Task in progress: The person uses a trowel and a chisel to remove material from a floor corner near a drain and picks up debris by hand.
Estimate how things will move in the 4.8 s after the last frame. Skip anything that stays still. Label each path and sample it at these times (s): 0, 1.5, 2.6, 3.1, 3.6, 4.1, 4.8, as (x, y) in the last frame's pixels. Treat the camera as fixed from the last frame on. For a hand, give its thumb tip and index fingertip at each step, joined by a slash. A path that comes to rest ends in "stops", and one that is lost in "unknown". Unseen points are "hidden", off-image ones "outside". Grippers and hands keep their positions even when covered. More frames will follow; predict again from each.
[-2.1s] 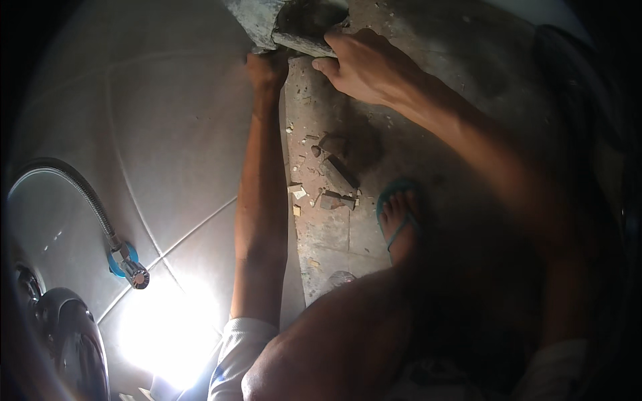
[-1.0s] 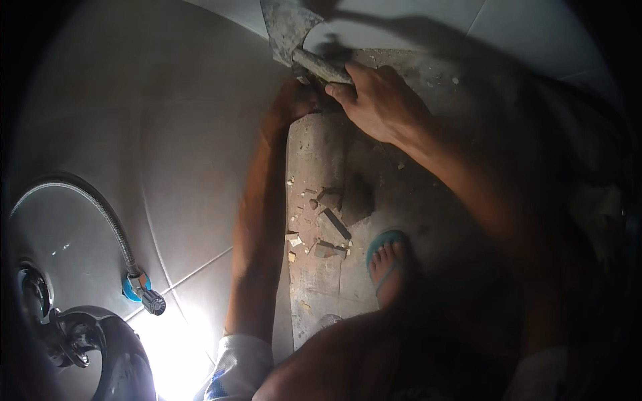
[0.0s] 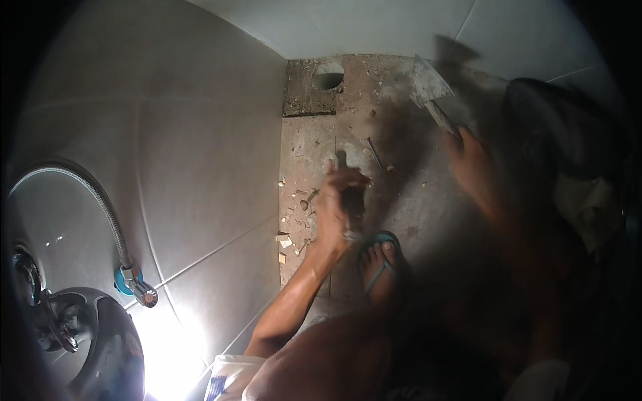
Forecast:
wooden-handled hatchet-like trowel: (435, 110) hidden hidden hidden hidden (471, 130) (471, 130)
left hand: (365, 184)/(360, 175) (336, 124)/(317, 112) (312, 123)/(294, 112) (312, 128)/(286, 115) (304, 129)/(284, 117) (406, 231)/(408, 222) (332, 127)/(328, 107)
right hand: (448, 135)/(459, 142) (349, 117)/(345, 104) (301, 91)/(299, 73) (296, 101)/(293, 94) (304, 111)/(293, 106) (417, 189)/(418, 181) (340, 126)/(345, 114)

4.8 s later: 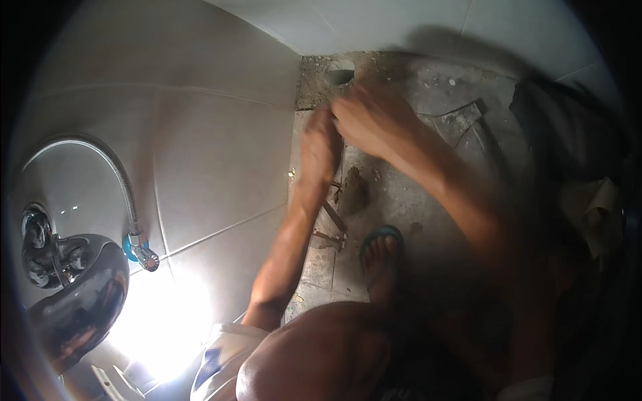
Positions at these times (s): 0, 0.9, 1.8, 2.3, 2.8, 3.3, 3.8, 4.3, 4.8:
wooden-handled hatchet-like trowel: (481, 132) (473, 137) (268, 71) (249, 66) (373, 73) (336, 71) (264, 69) (406, 84) (341, 69)
metal chisel: hidden (268, 90) (266, 87) (264, 90) (262, 93) (272, 93) (299, 95) (328, 97) (274, 81)
left hand: (338, 122)/(334, 103) (281, 87)/(271, 86) (275, 85)/(274, 83) (275, 89)/(278, 91) (274, 84)/(271, 87) (280, 94)/(276, 95) (284, 97)/(280, 93) (326, 105)/(333, 95) (284, 81)/(281, 82)
right hand: (343, 119)/(349, 108) (475, 159)/(493, 142) (271, 86)/(291, 90) (264, 86)/(283, 93) (374, 91)/(382, 103) (343, 90)/(357, 101) (284, 96)/(301, 97) (398, 102)/(399, 115) (350, 91)/(363, 105)

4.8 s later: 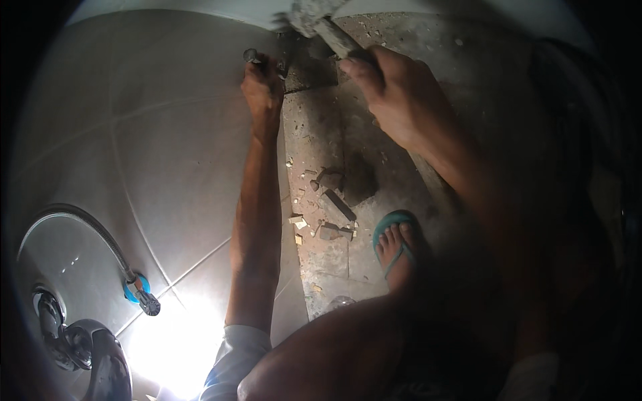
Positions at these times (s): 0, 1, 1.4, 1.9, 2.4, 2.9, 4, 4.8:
wooden-handled hatchet-like trowel: (333, 36) (271, 22) (241, 25) (266, 37) (358, 32) (263, 30) (359, 26) (355, 26)
metal chisel: (258, 60) (254, 52) (256, 44) (239, 56) (258, 43) (257, 39) (256, 37) (273, 35)
left hand: (269, 58)/(266, 60) (270, 51)/(268, 51) (271, 55)/(265, 47) (263, 52)/(258, 46) (271, 41)/(263, 39) (273, 38)/(269, 38) (266, 36)/(264, 33) (283, 30)/(284, 29)
right hand: (346, 64)/(366, 78) (289, 47)/(320, 54) (254, 55)/(286, 51) (286, 61)/(316, 62) (366, 56)/(391, 68) (275, 42)/(303, 43) (367, 53)/(391, 67) (362, 50)/(381, 58)

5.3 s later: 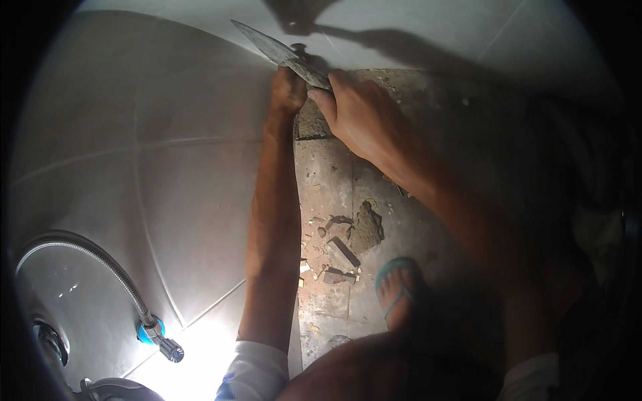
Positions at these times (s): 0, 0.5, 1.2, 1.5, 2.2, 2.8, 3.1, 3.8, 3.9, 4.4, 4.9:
wooden-handled hatchet-like trowel: (300, 68) (298, 63) (298, 60) (302, 59) (303, 62) (300, 56) (335, 68) (413, 110) (406, 113) (377, 107) (286, 71)
metal chisel: hidden hidden hidden hidden hidden hidden (290, 66) (277, 77) (281, 79) (276, 72) hidden
left hand: (311, 73)/(302, 55) (311, 69)/(308, 52) (305, 67)/(302, 49) (306, 68)/(300, 47) (307, 69)/(304, 51) (306, 69)/(306, 52) (307, 67)/(305, 64) (300, 66)/(287, 72) (304, 65)/(291, 72) (299, 66)/(286, 68) (300, 63)/(294, 59)
right hand: (318, 93)/(337, 91) (318, 89)/(334, 80) (314, 83)/(338, 81) (318, 86)/(340, 84) (317, 83)/(339, 78) (316, 82)/(337, 80) (341, 95)/(359, 97) (415, 136)/(428, 151) (407, 137)/(421, 149) (381, 131)/(394, 137) (304, 93)/(319, 83)

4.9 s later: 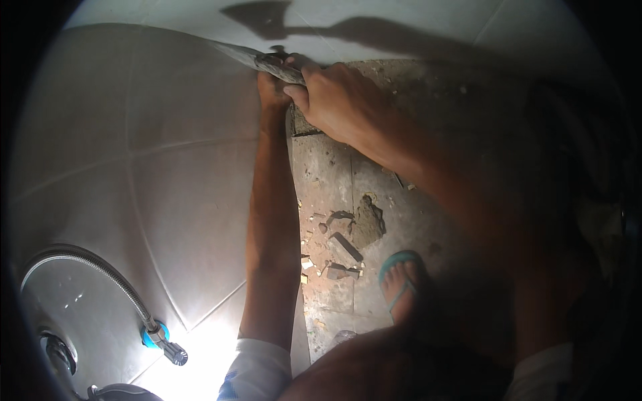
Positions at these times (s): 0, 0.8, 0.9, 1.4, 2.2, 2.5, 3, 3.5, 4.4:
wooden-handled hatchet-like trowel: (275, 67) (281, 57) (251, 53) (434, 77) (443, 140) (448, 135) (385, 90) (407, 105) (381, 96)
metal chisel: hidden hidden hidden (270, 85) (356, 79) (354, 77) (352, 70) (347, 76) (352, 76)
left hand: (292, 58)/(285, 54) (290, 62)/(286, 53) (289, 64)/(283, 53) (278, 65)/(278, 75) (355, 89)/(356, 71) (356, 81)/(355, 66) (353, 72)/(346, 65) (343, 81)/(339, 70) (341, 62)/(345, 70)
right hand: (294, 88)/(310, 76) (287, 78)/(310, 75) (286, 80)/(307, 77) (423, 102)/(431, 116) (440, 161)/(442, 176) (449, 158)/(447, 177) (387, 113)/(387, 116) (395, 123)/(391, 124) (380, 113)/(387, 116)

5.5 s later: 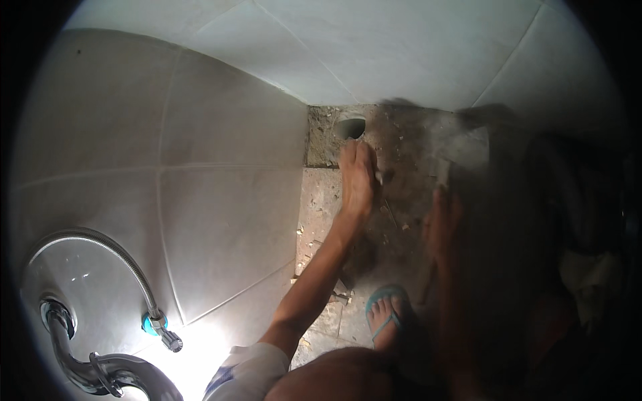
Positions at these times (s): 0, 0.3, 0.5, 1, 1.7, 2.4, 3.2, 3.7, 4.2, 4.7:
wooden-handled hatchet-like trowel: (442, 174) (495, 201) (502, 204) (497, 209) hidden hidden hidden hidden hidden hidden
metal chisel: (374, 174) (369, 213) (387, 235) (357, 254) hidden hidden hidden hidden hidden hidden
left hand: (370, 163)/(369, 159) (379, 211)/(365, 206) (403, 233)/(391, 239) (353, 224)/(361, 223) (391, 285)/(386, 281) (398, 281)/(397, 277) (400, 280)/(400, 275) (401, 284)/(403, 273) stops
right hand: (436, 191)/(433, 197) (488, 213)/(503, 212) (491, 222)/(508, 219) (388, 216)/(394, 208) (326, 122)/(323, 111) (324, 124)/(321, 114) (325, 127)/(318, 116) (318, 153)/(316, 140) (323, 161)/(318, 159) (334, 165)/(329, 165)

